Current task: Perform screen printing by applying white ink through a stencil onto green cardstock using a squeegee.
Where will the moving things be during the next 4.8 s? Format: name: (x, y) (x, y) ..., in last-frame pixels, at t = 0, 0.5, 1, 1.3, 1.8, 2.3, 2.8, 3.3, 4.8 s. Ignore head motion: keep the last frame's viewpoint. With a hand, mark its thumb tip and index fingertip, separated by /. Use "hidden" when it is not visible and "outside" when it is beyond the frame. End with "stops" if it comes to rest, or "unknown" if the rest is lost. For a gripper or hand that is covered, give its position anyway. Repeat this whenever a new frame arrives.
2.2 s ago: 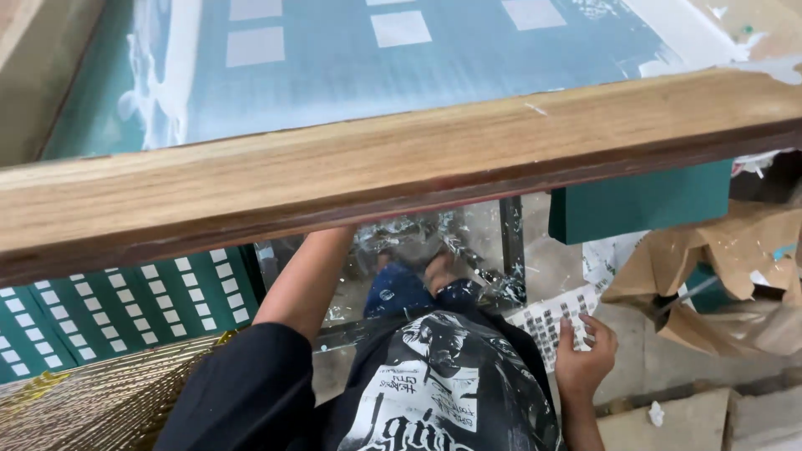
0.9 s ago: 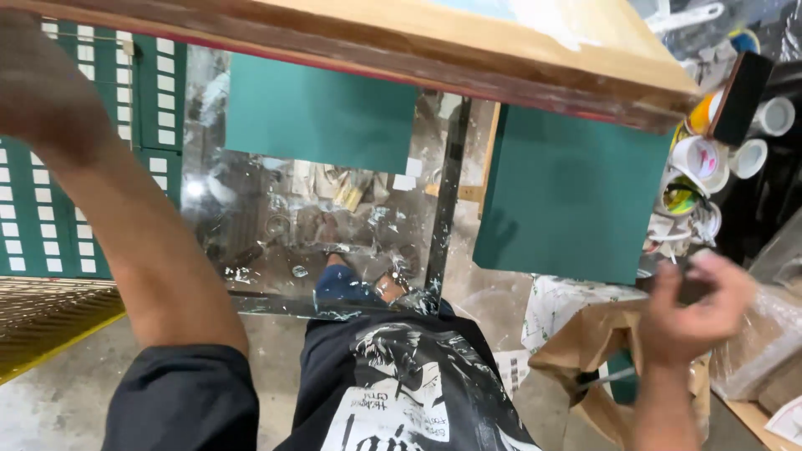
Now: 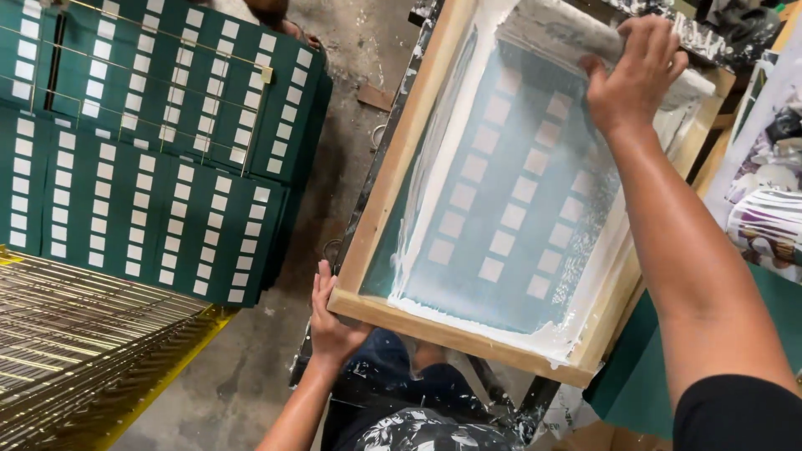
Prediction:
wooden screen printing frame: (514, 188) (510, 190) (525, 204) (515, 216) (526, 211) (528, 187) (523, 207) (591, 321) (497, 268)
ink-covered squeegee: (601, 53) (614, 76) (507, 325) (485, 357) (526, 275) (607, 67) (589, 87) (705, 385) hidden
green cardstock sheet: (652, 363) (652, 363) (652, 363) (652, 363) (652, 363) (652, 363) (652, 363) (652, 363) (457, 306)
left hand: (378, 307)/(333, 276) (375, 314)/(333, 287) (385, 304)/(338, 275) (394, 305)/(330, 268) (381, 306)/(330, 278) (368, 317)/(327, 293) (379, 336)/(324, 310) (379, 414)/(163, 371) (389, 249)/(389, 239)
right hand: (596, 70)/(619, 40) (615, 80)/(610, 61) (517, 303)/(513, 286) (491, 325)/(490, 305) (507, 246)/(528, 234) (586, 87)/(613, 65) (625, 99)/(672, 63) outside (531, 449)/(537, 448)

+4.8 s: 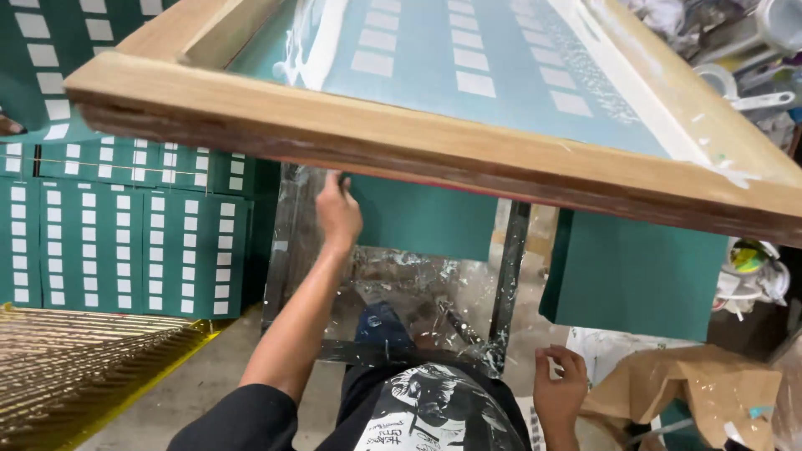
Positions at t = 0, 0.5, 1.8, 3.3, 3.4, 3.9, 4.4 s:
green cardstock sheet: (420, 215) (384, 231) (383, 203) hidden hidden (352, 227) (363, 155)
left hand: (347, 182)/(346, 174) (315, 183)/(309, 176) (385, 181)/(339, 161) (420, 222)/(407, 197) (436, 226)/(424, 198) (466, 243)/(455, 210) (263, 115)/(238, 98)
right hand: (541, 354)/(547, 353) (461, 228)/(478, 222) (700, 361)/(740, 363) outside outside outside (605, 383)/(640, 380)

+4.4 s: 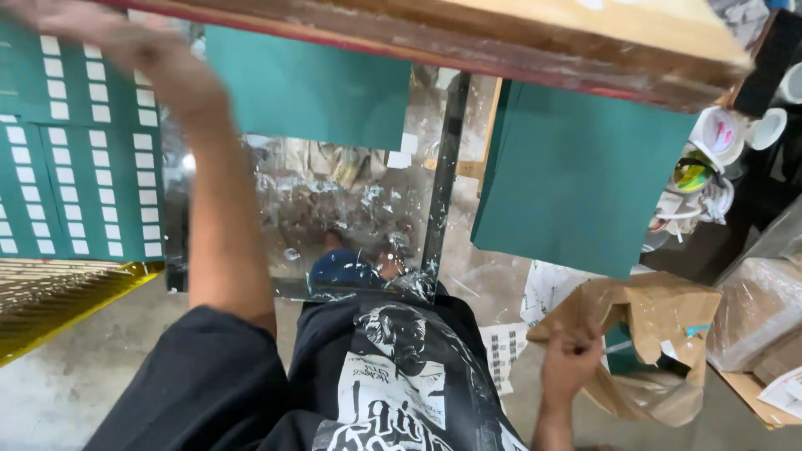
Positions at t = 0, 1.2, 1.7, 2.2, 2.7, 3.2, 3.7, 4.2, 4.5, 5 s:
wooden screen printing frame: (464, 25) outside outside outside outside outside outside outside outside outside
ink-covered squeegee: hidden outside outside (375, 97) (376, 72) outside outside outside stops
green cardstock sheet: (583, 175) (583, 175) (583, 175) (583, 175) (583, 175) (583, 175) (583, 175) (583, 175) (583, 175) (571, 114)
left hand: (184, 39)/(150, 16) (248, 136)/(181, 100) (249, 136)/(180, 100) (266, 132)/(175, 97) (267, 135)/(193, 108) (256, 147)/(190, 121) (259, 141)/(193, 110) (139, 56)/outside outside (488, 149)/(467, 144)
right hand: (559, 322)/(591, 319) outside outside (382, 107)/(374, 86) (366, 84)/(376, 57) outside outside outside/(665, 6) (599, 277)/(600, 280) (527, 292)/(532, 294)

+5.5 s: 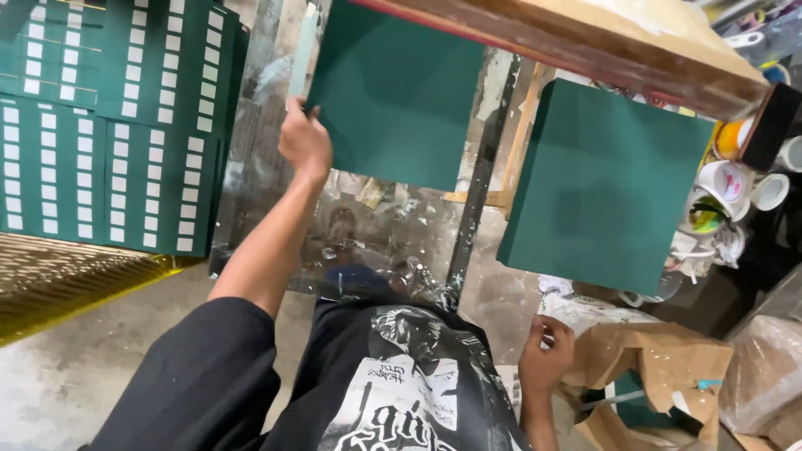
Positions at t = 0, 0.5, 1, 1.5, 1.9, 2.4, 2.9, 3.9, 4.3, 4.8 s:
wooden screen printing frame: (589, 31) (589, 31) (589, 31) outside outside outside outside (449, 2) (457, 26) (449, 24)
ink-covered squeegee: outside outside outside outside outside outside (470, 1) (454, 64) outside outside
green cardstock sheet: (395, 100) (376, 136) (360, 167) (386, 34) stops
left hand: (317, 110)/(309, 109) (436, 170)/(432, 144) (467, 180)/(466, 142) outside (313, 108)/(232, 55) (322, 134)/(276, 96) (321, 144)/(279, 110) (325, 144)/(279, 116) (321, 167)/(275, 139) (315, 152)/(261, 121)
right hand: (537, 320)/(540, 317) (516, 363)/(520, 364) (514, 370)/(520, 370) outside/(795, 163) outside outside (480, 5)/outside (443, 76)/(453, 53) outside outside

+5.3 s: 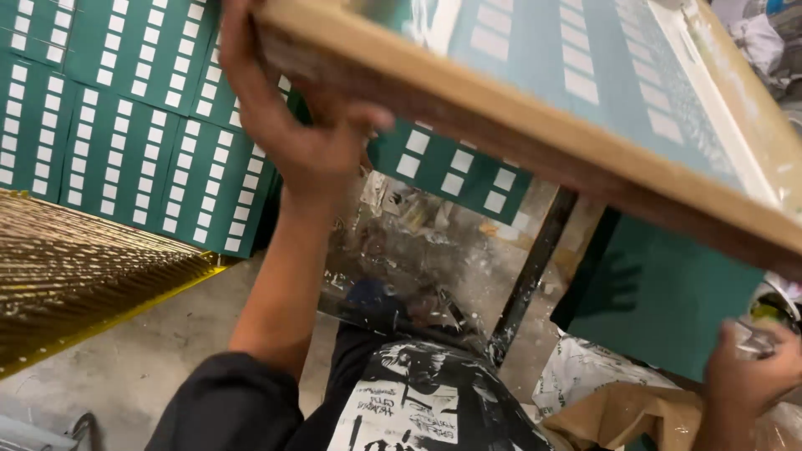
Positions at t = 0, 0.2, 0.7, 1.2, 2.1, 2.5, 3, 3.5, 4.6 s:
wooden screen printing frame: (564, 75) (469, 159) (469, 159) (469, 159) (469, 159) (469, 159) (469, 159) hidden (483, 74)
green cardstock sheet: (664, 294) (664, 294) (643, 258) (618, 297) hidden hidden (418, 209) (448, 159) (448, 159)
left hand: (398, 141)/(255, 25) (464, 163)/(402, 113) (554, 259)/(536, 252) (522, 265)/(517, 252) (408, 203)/(404, 178) (469, 246)/(475, 213) (457, 256)/(488, 189) unknown
right hand: (694, 352)/(733, 351) (593, 398)/(613, 401) (543, 410)/(560, 409) (590, 385)/(613, 387) (583, 399)/(617, 406) (540, 414)/(572, 416) (581, 349)/(616, 342) (768, 341)/(784, 326) outside

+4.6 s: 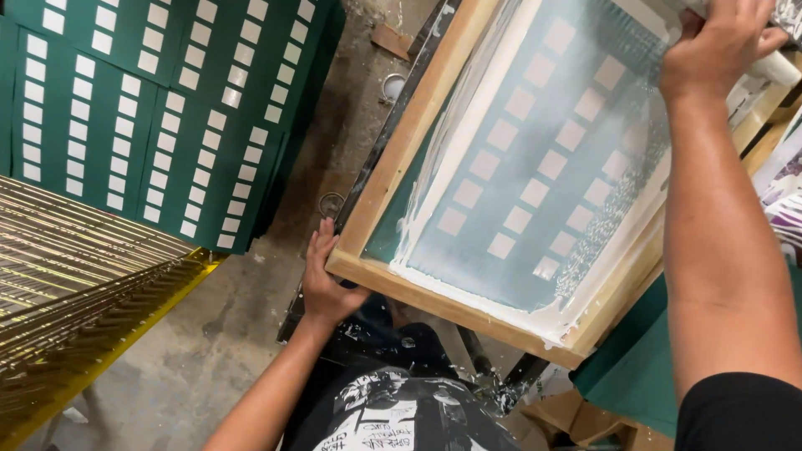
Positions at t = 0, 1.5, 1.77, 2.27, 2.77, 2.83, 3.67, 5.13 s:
wooden screen printing frame: (558, 157) (554, 169) (567, 159) (566, 161) (679, 303) (715, 277) (619, 177) (619, 177)
ink-covered squeegee: (695, 25) (566, 337) (701, 135) outside outside outside hidden hidden
green cardstock sheet: (652, 363) (652, 363) (652, 363) (652, 363) (652, 363) (652, 363) (640, 343) (414, 248)
left hand: (376, 275)/(336, 238) (385, 271)/(337, 241) (380, 277)/(339, 248) (381, 277)/(342, 248) (496, 404)/(359, 366) (486, 383)/(361, 313) (555, 307)/(557, 301) (525, 293)/(545, 230)
right hand: (701, 32)/(703, 3) (564, 186)/(594, 171) (651, 96)/(692, 57) (687, 19)/outside outside outside outside outside

